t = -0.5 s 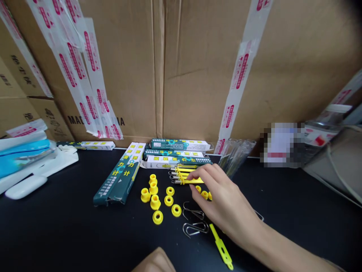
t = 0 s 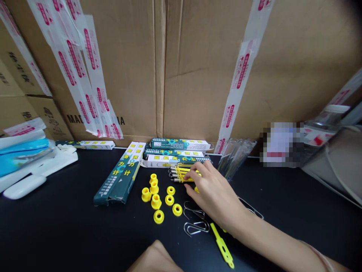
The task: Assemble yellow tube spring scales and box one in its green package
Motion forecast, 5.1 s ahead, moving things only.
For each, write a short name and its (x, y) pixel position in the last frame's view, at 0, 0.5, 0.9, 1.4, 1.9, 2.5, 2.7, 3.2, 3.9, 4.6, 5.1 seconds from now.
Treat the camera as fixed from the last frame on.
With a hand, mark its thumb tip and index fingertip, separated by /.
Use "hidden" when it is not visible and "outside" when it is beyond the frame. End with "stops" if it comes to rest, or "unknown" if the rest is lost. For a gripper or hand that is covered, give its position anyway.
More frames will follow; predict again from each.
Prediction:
yellow rod with metal spring: (186, 179) (187, 177) (163, 223) (159, 212) (163, 209) (165, 208) (167, 209) (170, 218) (174, 225) (185, 260) (181, 258)
yellow ring cap: (159, 217) (159, 217) (159, 217) (159, 217) (182, 225) (199, 226) (200, 230) (200, 228) (203, 234) (197, 261) (188, 260)
right hand: (189, 180)/(188, 181) (191, 178)/(186, 180) (175, 231)/(169, 216) (157, 229)/(161, 216) (186, 227)/(180, 225) (197, 234)/(193, 220) (197, 241)/(199, 233) (193, 233)/(197, 224) (190, 245)/(199, 230) outside/(206, 268) unknown

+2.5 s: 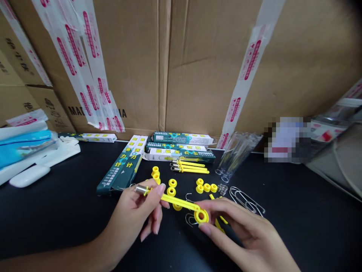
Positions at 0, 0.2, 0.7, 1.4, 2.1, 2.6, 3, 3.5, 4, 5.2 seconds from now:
yellow rod with metal spring: (167, 198) (169, 200) (172, 208) (176, 215) (186, 247) (183, 246) (182, 244) (162, 212) (165, 206) (161, 215)
yellow ring cap: (201, 217) (202, 220) (202, 218) (205, 224) (199, 248) (190, 248) (178, 243) (152, 208) (152, 207) (154, 212)
metal S-hook: (197, 219) (197, 219) (197, 219) (197, 219) (197, 219) (197, 219) (197, 219) (197, 219) (194, 218) (209, 215)
left hand: (174, 184)/(162, 209) (170, 185)/(163, 209) (174, 196)/(167, 219) (176, 203)/(168, 224) (195, 251)/(174, 270) (192, 249)/(168, 266) (192, 256)/(179, 266) (170, 205)/(151, 234) (173, 208)/(177, 227) (181, 214)/(186, 222)
right hand: (199, 224)/(195, 210) (199, 231)/(201, 223) (195, 223)/(199, 214) (192, 234)/(201, 220) (186, 259)/(207, 256) unknown

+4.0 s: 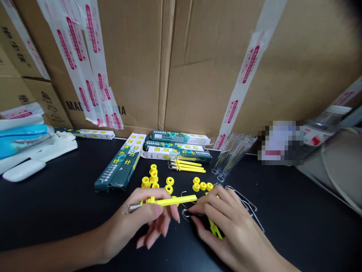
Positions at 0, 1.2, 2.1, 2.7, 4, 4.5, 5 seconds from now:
yellow rod with metal spring: (162, 202) (158, 211) (157, 220) (156, 229) (156, 231) (168, 234) (180, 218)
yellow ring cap: (150, 202) (152, 208) (153, 220) (154, 229) (154, 233) (167, 234) (174, 221)
metal S-hook: (189, 215) (205, 210) (199, 222) (202, 225) hidden hidden (211, 209)
left hand: (170, 203)/(173, 223) (178, 210)/(182, 218) (178, 222)/(159, 245) (176, 233)/(159, 254) (179, 232)/(181, 248) outside/(177, 245) (184, 226)/(190, 239)
right hand: (196, 213)/(192, 217) (203, 204)/(213, 212) (199, 213)/(209, 223) (201, 215)/(210, 223) unknown

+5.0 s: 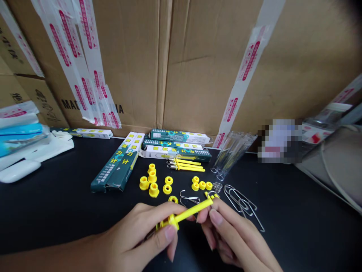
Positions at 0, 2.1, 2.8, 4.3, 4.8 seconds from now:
yellow rod with metal spring: (178, 219) (154, 236) (154, 245) (159, 236) (160, 238)
yellow ring cap: (173, 222) (140, 256) (139, 264) hidden hidden
metal S-hook: (210, 209) hidden (186, 220) stops
left hand: (183, 227)/(189, 240) (186, 213)/(175, 218) (191, 219)/(172, 228) (195, 222)/(170, 229) (198, 226)/(173, 233)

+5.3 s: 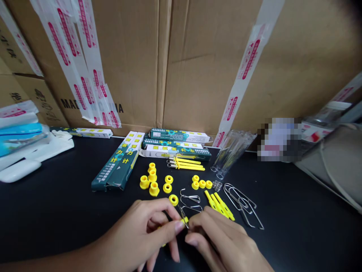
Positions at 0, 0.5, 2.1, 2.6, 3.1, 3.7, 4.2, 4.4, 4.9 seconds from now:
yellow rod with metal spring: (164, 241) (162, 245) (165, 222) (164, 223) (160, 234) (163, 239) (152, 235) (154, 234) (144, 248)
yellow ring cap: hidden hidden (170, 202) (171, 206) (163, 227) hidden hidden hidden (127, 267)
metal S-hook: (185, 219) (190, 226) hidden hidden hidden hidden hidden hidden hidden
left hand: (188, 221)/(178, 234) (189, 217)/(183, 241) (174, 199)/(181, 199) (175, 195)/(183, 202) (180, 199)/(182, 217) (184, 207)/(185, 229) (178, 199)/(179, 225) (174, 196)/(179, 228) (184, 210)/(181, 236)
right hand: (192, 232)/(192, 238) (189, 239)/(184, 228) unknown

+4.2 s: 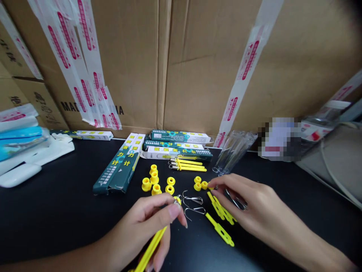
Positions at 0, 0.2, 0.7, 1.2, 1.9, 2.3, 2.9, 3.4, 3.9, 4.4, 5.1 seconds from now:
yellow rod with metal spring: (157, 240) (158, 239) (149, 254) (172, 235) (173, 232) (172, 228) (171, 227) (169, 228) stops
yellow slotted hanger piece: (221, 230) (221, 230) (221, 231) (210, 211) (204, 208) (206, 205) (206, 207) (206, 207) (206, 208) (206, 208) (204, 214)
left hand: (181, 202)/(183, 229) (177, 199)/(183, 232) (188, 213)/(186, 240) (191, 233)/(190, 241) (187, 233)/(183, 224) (183, 228)/(183, 226) (183, 226)/(184, 225) (181, 225)/(182, 226) (178, 228)/(181, 227) (178, 226)/(181, 227) (172, 221)/(180, 225)
right hand: (216, 191)/(211, 191) (223, 197)/(226, 206) (213, 230)/(217, 226) (202, 217)/(206, 211) (197, 205)/(199, 215) (200, 201)/(204, 210) (201, 202)/(204, 210) (199, 203)/(205, 211) (199, 203)/(206, 211) (199, 201)/(203, 208) (198, 211)/(202, 219)

